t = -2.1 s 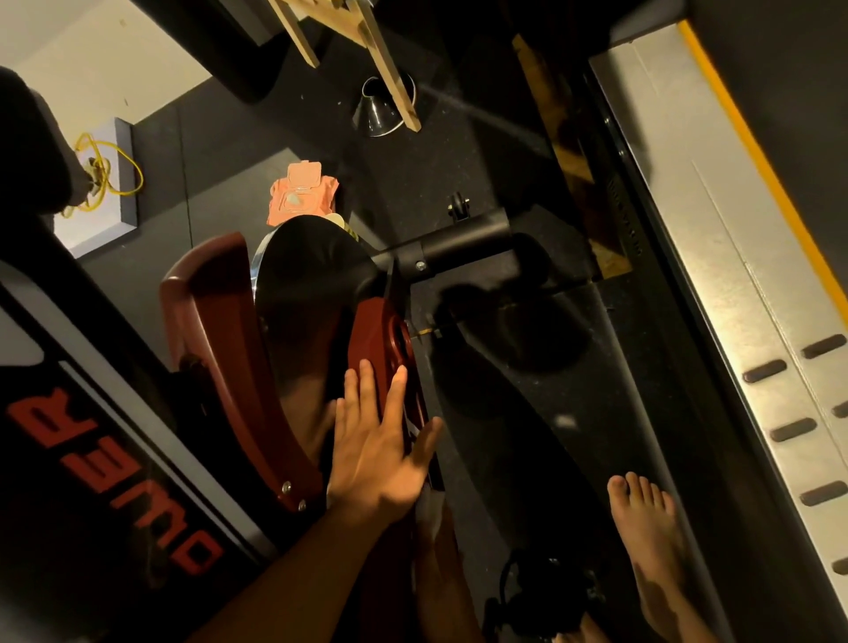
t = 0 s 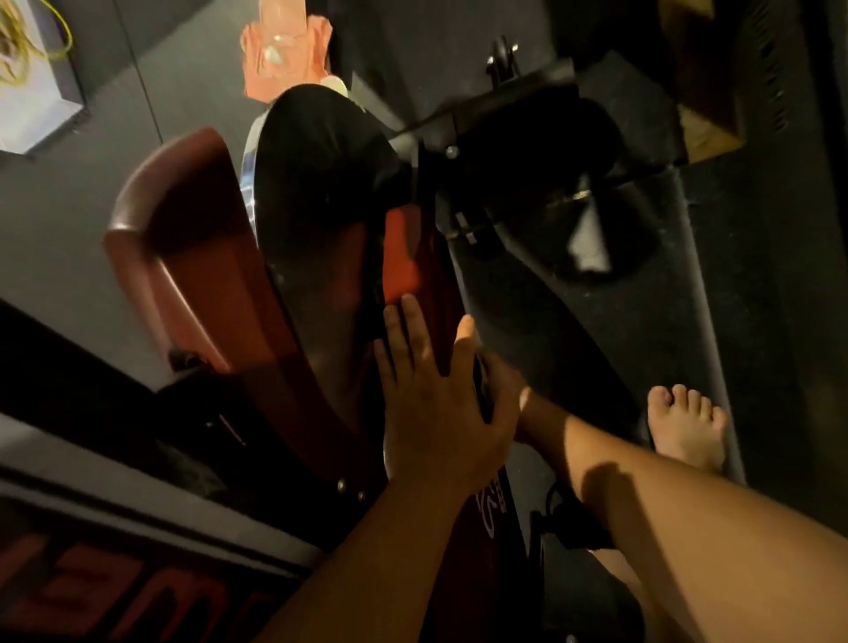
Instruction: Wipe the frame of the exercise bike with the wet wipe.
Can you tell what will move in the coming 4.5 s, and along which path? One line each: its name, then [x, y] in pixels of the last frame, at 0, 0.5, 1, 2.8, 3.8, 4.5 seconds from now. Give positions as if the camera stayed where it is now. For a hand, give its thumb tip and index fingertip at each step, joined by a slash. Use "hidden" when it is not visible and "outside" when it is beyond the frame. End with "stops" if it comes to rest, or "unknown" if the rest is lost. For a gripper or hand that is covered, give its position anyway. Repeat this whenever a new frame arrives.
white wet wipe: hidden [449, 247] [431, 194] [455, 334] [487, 623] outside
left hand: [506, 377]/[462, 312] [437, 245]/[412, 205] [437, 236]/[418, 193] [432, 233]/[414, 188] [498, 535]/[467, 440] [492, 586]/[511, 512]
right hand: [616, 397]/[619, 379] [454, 236]/[447, 243] [418, 204]/[415, 208] [459, 311]/[460, 301] outside/[488, 583] outside

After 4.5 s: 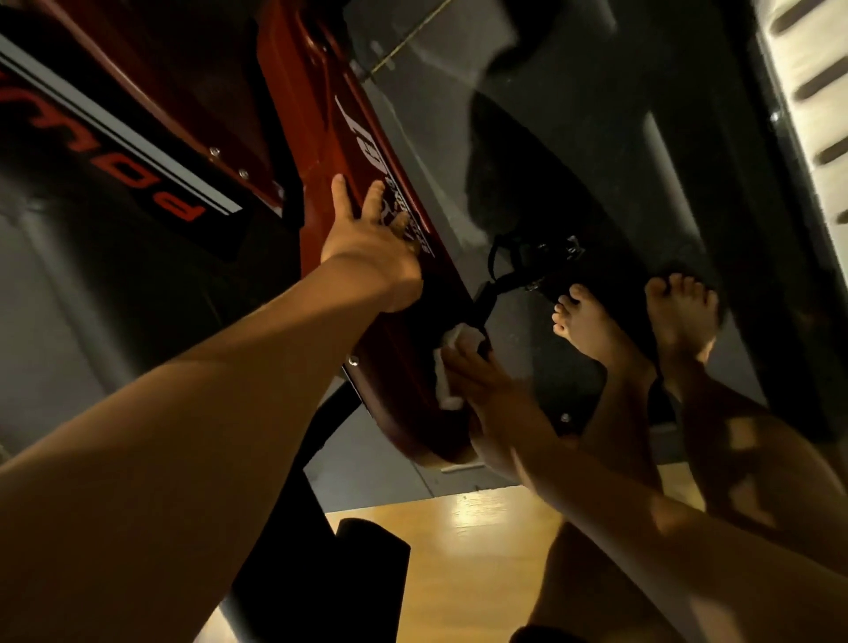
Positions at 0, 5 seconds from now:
white wet wipe: [454, 362] [568, 283]
left hand: [402, 273]/[421, 231] [533, 292]/[497, 258]
right hand: [464, 402]/[436, 350] [570, 259]/[573, 259]

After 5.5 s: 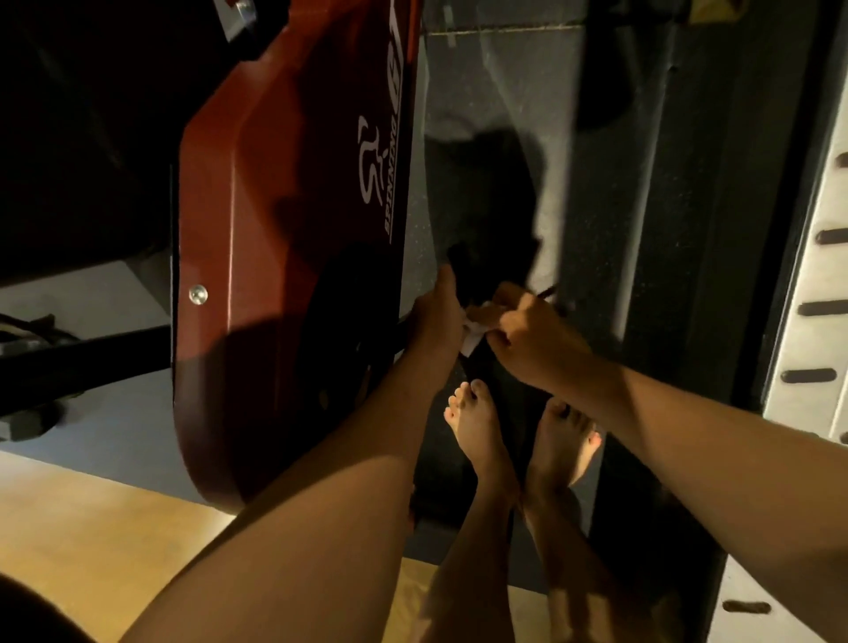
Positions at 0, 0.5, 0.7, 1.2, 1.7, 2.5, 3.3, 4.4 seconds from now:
white wet wipe: [474, 333] [478, 274] [468, 272] [491, 336] [458, 322] [499, 241] [556, 363] [400, 553]
left hand: [448, 266]/[473, 296] [509, 343]/[456, 290] [512, 347]/[463, 292] [498, 359]/[465, 316] [474, 326]/[456, 294] [477, 348]/[435, 277] [484, 328]/[507, 248] [369, 555]/[389, 562]
right hand: [487, 327]/[473, 311] [502, 265]/[492, 236] [479, 281]/[482, 264] [469, 258]/[475, 265] [461, 233]/[470, 238] [508, 243]/[504, 246] [568, 365]/[563, 344] [405, 561]/[426, 502]

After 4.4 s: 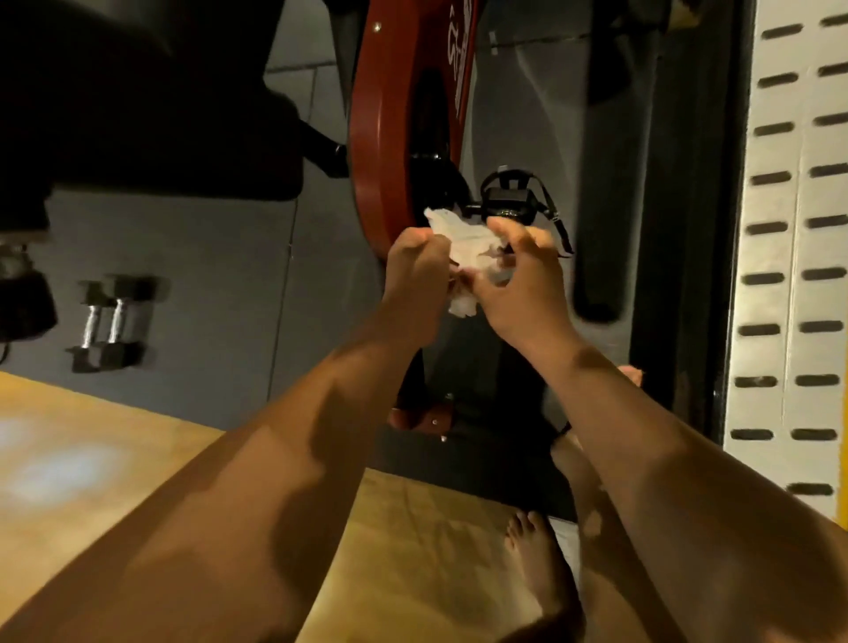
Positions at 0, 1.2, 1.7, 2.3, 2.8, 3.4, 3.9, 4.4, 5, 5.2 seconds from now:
white wet wipe: [465, 255] [412, 238] [447, 218] [400, 347] [403, 367] [389, 392] [390, 261] [407, 405] [446, 428] [448, 419]
left hand: [443, 252]/[459, 246] [352, 201]/[348, 134] [371, 197]/[350, 134] [382, 274]/[359, 219] [395, 337]/[374, 293] [369, 323]/[367, 285] [366, 316]/[367, 281] [417, 336]/[421, 297] [431, 366]/[425, 347] [428, 364]/[422, 347]
right hand: [468, 265]/[485, 220] [407, 258]/[421, 237] [437, 236]/[427, 225] [374, 355]/[398, 335] [371, 366]/[396, 337] [365, 409]/[397, 368] [375, 274]/[395, 259] [394, 419]/[415, 393] [451, 388]/[454, 412] [439, 427]/[454, 399]

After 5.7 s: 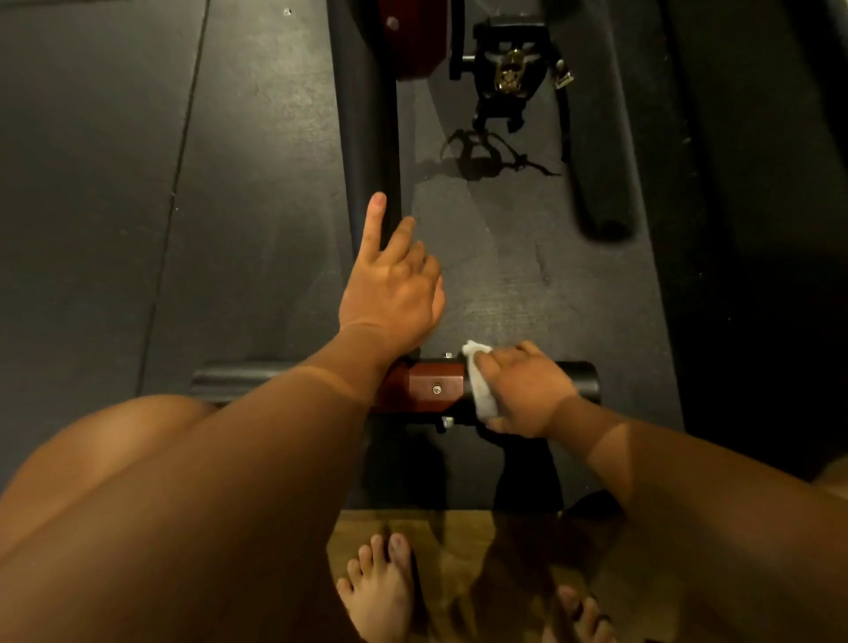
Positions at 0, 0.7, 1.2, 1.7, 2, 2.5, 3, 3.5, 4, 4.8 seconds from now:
white wet wipe: [480, 379] [436, 390] [422, 394] [440, 385] [253, 377] [208, 387] [303, 393] [500, 305] [495, 363] [581, 366]
left hand: [430, 277]/[405, 278] [435, 277]/[422, 260] [432, 282]/[428, 263] [385, 322]/[406, 269] [225, 329]/[209, 283] [200, 446]/[179, 418] [198, 337]/[194, 323] [394, 182]/[329, 147] [412, 225]/[339, 157] [408, 218]/[336, 157]
right hand: [486, 423]/[477, 355] [410, 383]/[420, 361] [421, 411]/[425, 375] [459, 437]/[450, 365] [252, 370]/[247, 351] [237, 422]/[208, 353] [319, 429]/[294, 381] [530, 313]/[524, 311] [502, 392]/[502, 357] [575, 356]/[580, 368]

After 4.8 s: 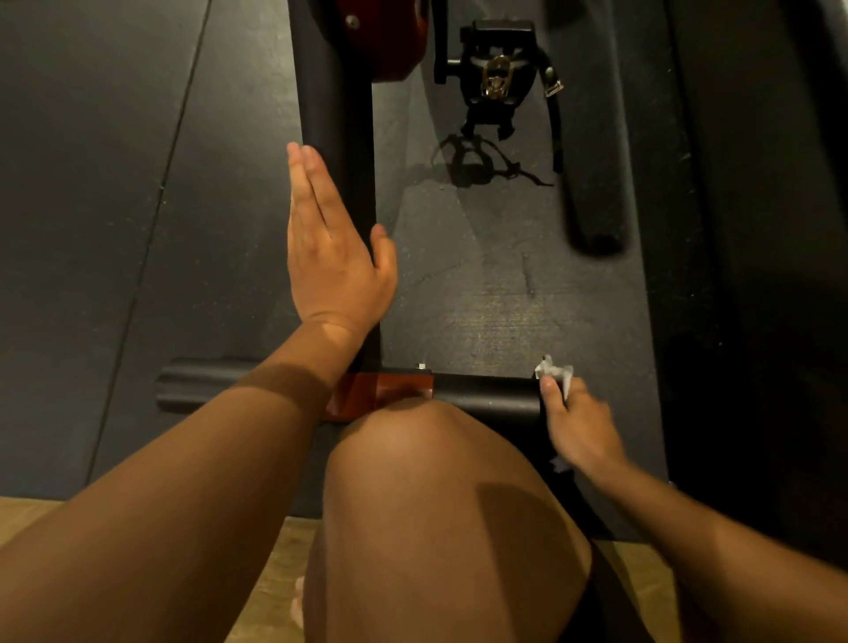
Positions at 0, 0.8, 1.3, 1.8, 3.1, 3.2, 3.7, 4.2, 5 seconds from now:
white wet wipe: [556, 384] [452, 399] hidden hidden hidden hidden hidden hidden hidden
left hand: [375, 223]/[298, 158] [392, 255]/[332, 239] unknown
right hand: [550, 374]/[558, 385] [450, 413]/[446, 386] unknown

